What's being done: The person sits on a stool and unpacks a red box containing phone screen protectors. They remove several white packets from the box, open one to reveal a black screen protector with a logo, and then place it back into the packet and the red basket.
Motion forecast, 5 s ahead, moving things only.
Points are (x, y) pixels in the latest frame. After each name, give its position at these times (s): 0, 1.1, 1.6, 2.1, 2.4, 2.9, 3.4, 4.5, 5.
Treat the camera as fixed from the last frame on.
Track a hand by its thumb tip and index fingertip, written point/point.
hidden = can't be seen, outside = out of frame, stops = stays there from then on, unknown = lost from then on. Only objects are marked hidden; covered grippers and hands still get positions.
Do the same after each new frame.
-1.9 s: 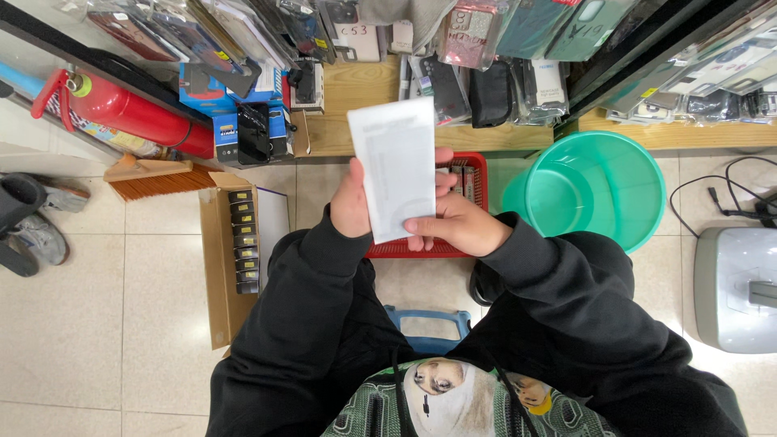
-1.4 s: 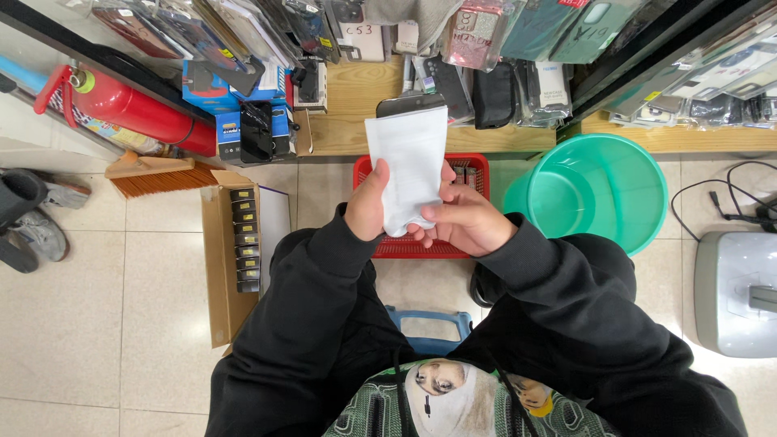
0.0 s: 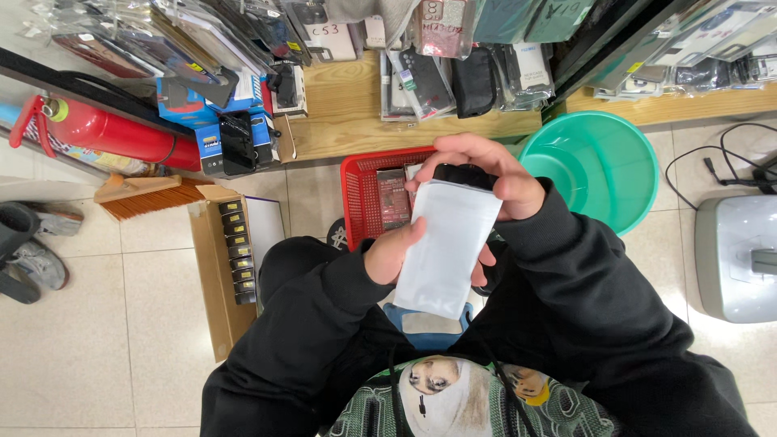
white paper packet: (446, 249) (427, 227) (393, 202) (384, 196) (384, 197) (394, 203) (374, 192) (398, 205) (352, 184)
black screen protector with logo: (464, 178) (430, 221) (397, 197) (390, 191) (389, 192) (403, 199) (384, 189) (403, 202) (363, 176)
left hand: (418, 210)/(487, 242) (396, 190)/(466, 218) (356, 171)/(433, 185) (351, 170)/(427, 180) (343, 169)/(426, 177) (367, 176)/(431, 185) (344, 164)/(408, 151) (371, 178)/(431, 181) (322, 161)/(389, 157)
right hand: (506, 191)/(434, 142) (460, 138)/(437, 139) (478, 147)/(502, 177) (463, 138)/(465, 147) (458, 143)/(468, 170) (427, 192)/(417, 130) (401, 240)/(374, 185) (448, 199)/(408, 152) (392, 287)/(353, 244)

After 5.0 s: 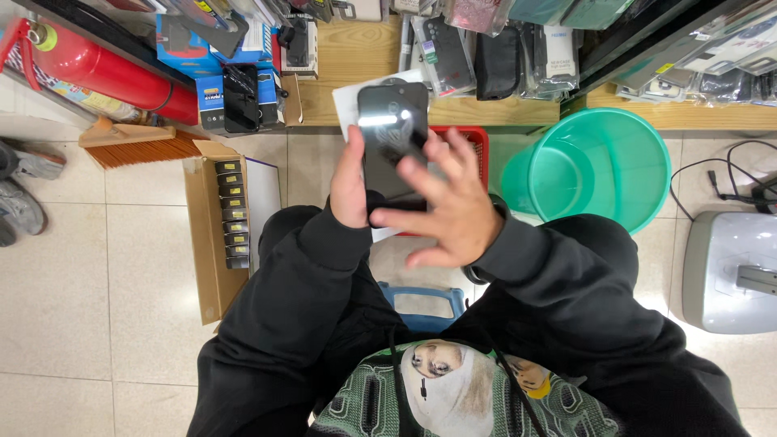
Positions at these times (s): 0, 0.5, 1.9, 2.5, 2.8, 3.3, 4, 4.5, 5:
white paper packet: (381, 155) (414, 178) (414, 179) (431, 192) (425, 189) (412, 179) (378, 153) (350, 135) (337, 129)
black screen protector with logo: (393, 148) (420, 175) (423, 177) (445, 196) (437, 192) (423, 177) (393, 153) (356, 137) (339, 123)
left hand: (351, 126)/(424, 130) (383, 145)/(452, 143) (390, 145)/(444, 137) (420, 161)/(464, 149) (415, 165)/(464, 162) (385, 151)/(454, 155) (350, 125)/(404, 107) (302, 109)/(382, 88) (282, 110)/(335, 76)
right hand: (411, 269)/(374, 219) (438, 230)/(403, 174) (427, 242)/(391, 189) (464, 206)/(441, 140) (469, 197)/(450, 126) (477, 180)/(467, 104) (450, 198)/(426, 129) (433, 219)/(399, 159) (421, 246)/(387, 191)

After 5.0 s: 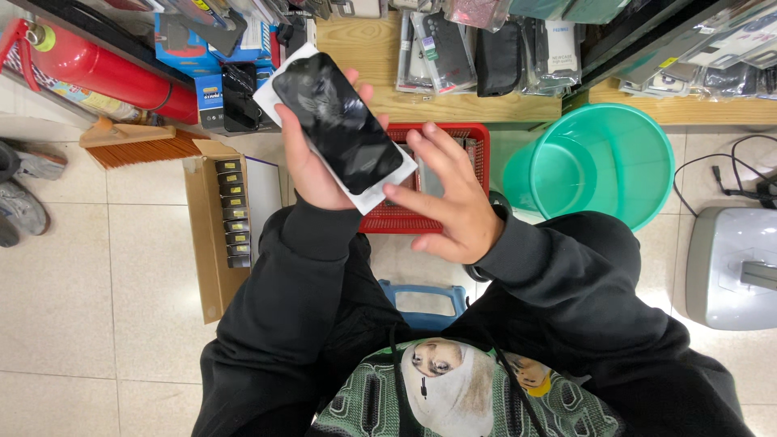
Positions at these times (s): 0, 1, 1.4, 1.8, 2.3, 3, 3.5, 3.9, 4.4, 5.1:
white paper packet: (335, 129) (340, 138) (352, 140) (360, 143) (412, 175) (419, 158) (407, 150) (401, 150) (413, 144) (422, 143)
black screen protector with logo: (338, 123) (343, 131) (363, 134) (382, 139) (436, 194) (453, 171) (480, 167) (462, 161) (472, 150) (481, 149)
left hand: (279, 110)/(332, 74) (283, 112)/(355, 82) (312, 113)/(374, 93) (358, 125)/(384, 106) (444, 195)/(435, 116) (452, 184)/(419, 91) (431, 157)/(410, 93) (419, 145)/(402, 84) (428, 121)/(429, 82) (437, 124)/(447, 86)
right hand: (420, 246)/(386, 191) (430, 238)/(405, 178) (421, 263)/(386, 207) (423, 259)/(388, 205) (456, 217)/(424, 164) (484, 151)/(477, 89) (539, 115)/(471, 86) (525, 107)/(451, 78) (534, 102)/(475, 73) (542, 98)/(480, 75)

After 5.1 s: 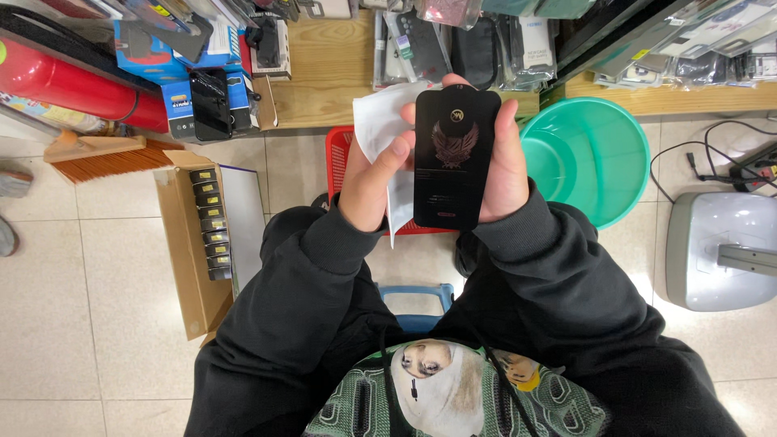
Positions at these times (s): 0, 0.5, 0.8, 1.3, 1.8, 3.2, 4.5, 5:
white paper packet: (392, 155) (387, 157) (386, 160) (385, 164) (388, 165) (368, 177) stops
black screen protector with logo: (453, 158) (444, 157) (442, 161) (440, 163) (438, 161) (387, 145) (385, 153) (384, 153)
left hand: (406, 136)/(415, 95) (400, 132)/(412, 98) (398, 135)/(410, 100) (396, 139)/(408, 110) (397, 139)/(405, 114) (356, 147)/(419, 126) (338, 151)/(423, 146) (334, 150)/(429, 149)
right hand: (510, 105)/(448, 82) (501, 102)/(439, 78) (498, 113)/(442, 88) (493, 119)/(438, 91) (490, 109)/(434, 77) (453, 127)/(451, 86) (434, 148)/(424, 129) (432, 149)/(428, 127)

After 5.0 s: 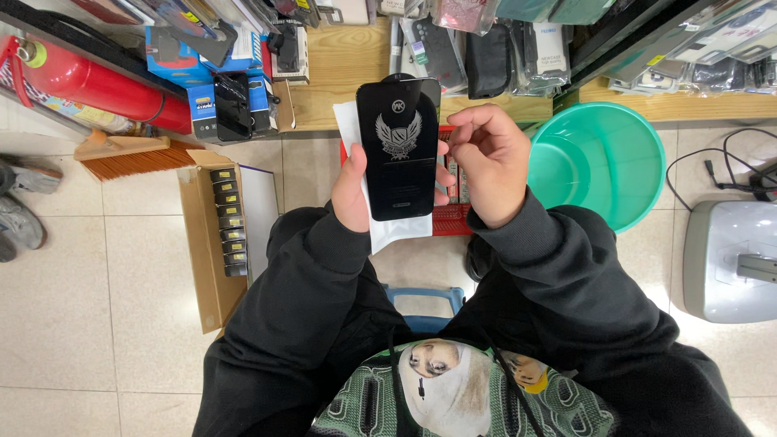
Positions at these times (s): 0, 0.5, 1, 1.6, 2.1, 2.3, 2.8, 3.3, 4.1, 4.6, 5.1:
white paper packet: (382, 176) (380, 173) (380, 171) (380, 171) (382, 174) (383, 175) (397, 178) (415, 154) (430, 158) stops
black screen protector with logo: (401, 148) (397, 145) (394, 141) (394, 139) (400, 143) (402, 146) (427, 152) (441, 130) (500, 142) (476, 164) (469, 166)
left hand: (353, 144)/(444, 146) (349, 143)/(441, 144) (354, 138)/(422, 131) (356, 131)/(425, 125) (358, 140)/(431, 133) (358, 138)/(438, 134) (404, 158)/(442, 132) (430, 155)/(439, 124) (418, 143)/(389, 168) (420, 143)/(414, 146) (420, 145)/(414, 148)
right hand: (446, 146)/(443, 124) (446, 147)/(446, 122) (436, 150)/(438, 121) (427, 149)/(432, 126) (432, 145)/(438, 124) (434, 143)/(438, 123) (469, 138)/(467, 124) (480, 118)/(491, 67) (533, 127)/(527, 58) (497, 156)/(487, 84) (484, 166)/(477, 88)

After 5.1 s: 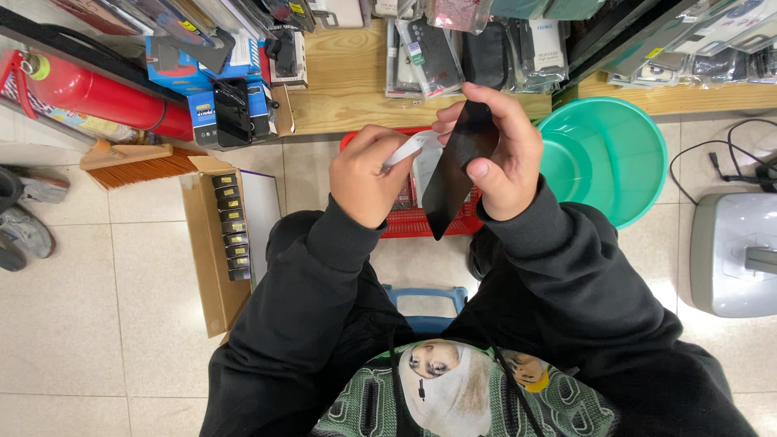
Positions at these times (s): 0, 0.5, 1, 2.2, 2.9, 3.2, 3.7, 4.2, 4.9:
white paper packet: (420, 158) (422, 158) (417, 169) (421, 163) (416, 187) (414, 189) (413, 187) (424, 169) (416, 176)
black screen protector with logo: (460, 166) (469, 162) (467, 159) (483, 115) (427, 128) hidden hidden hidden hidden
left hand: (414, 146)/(408, 150) (419, 153)/(410, 153) (418, 150)/(418, 146) (406, 150)/(428, 141) (419, 145)/(422, 147) (418, 143)/(420, 141) (415, 144)/(415, 145) (428, 162)/(427, 140) (427, 153)/(417, 147)
right hand: (474, 166)/(466, 89) (486, 156)/(483, 84) (488, 147)/(482, 79) (523, 87)/(546, 56) (429, 152)/(424, 106) (425, 158)/(424, 130) (417, 159)/(422, 143) (434, 138)/(454, 86) (419, 148)/(426, 132)

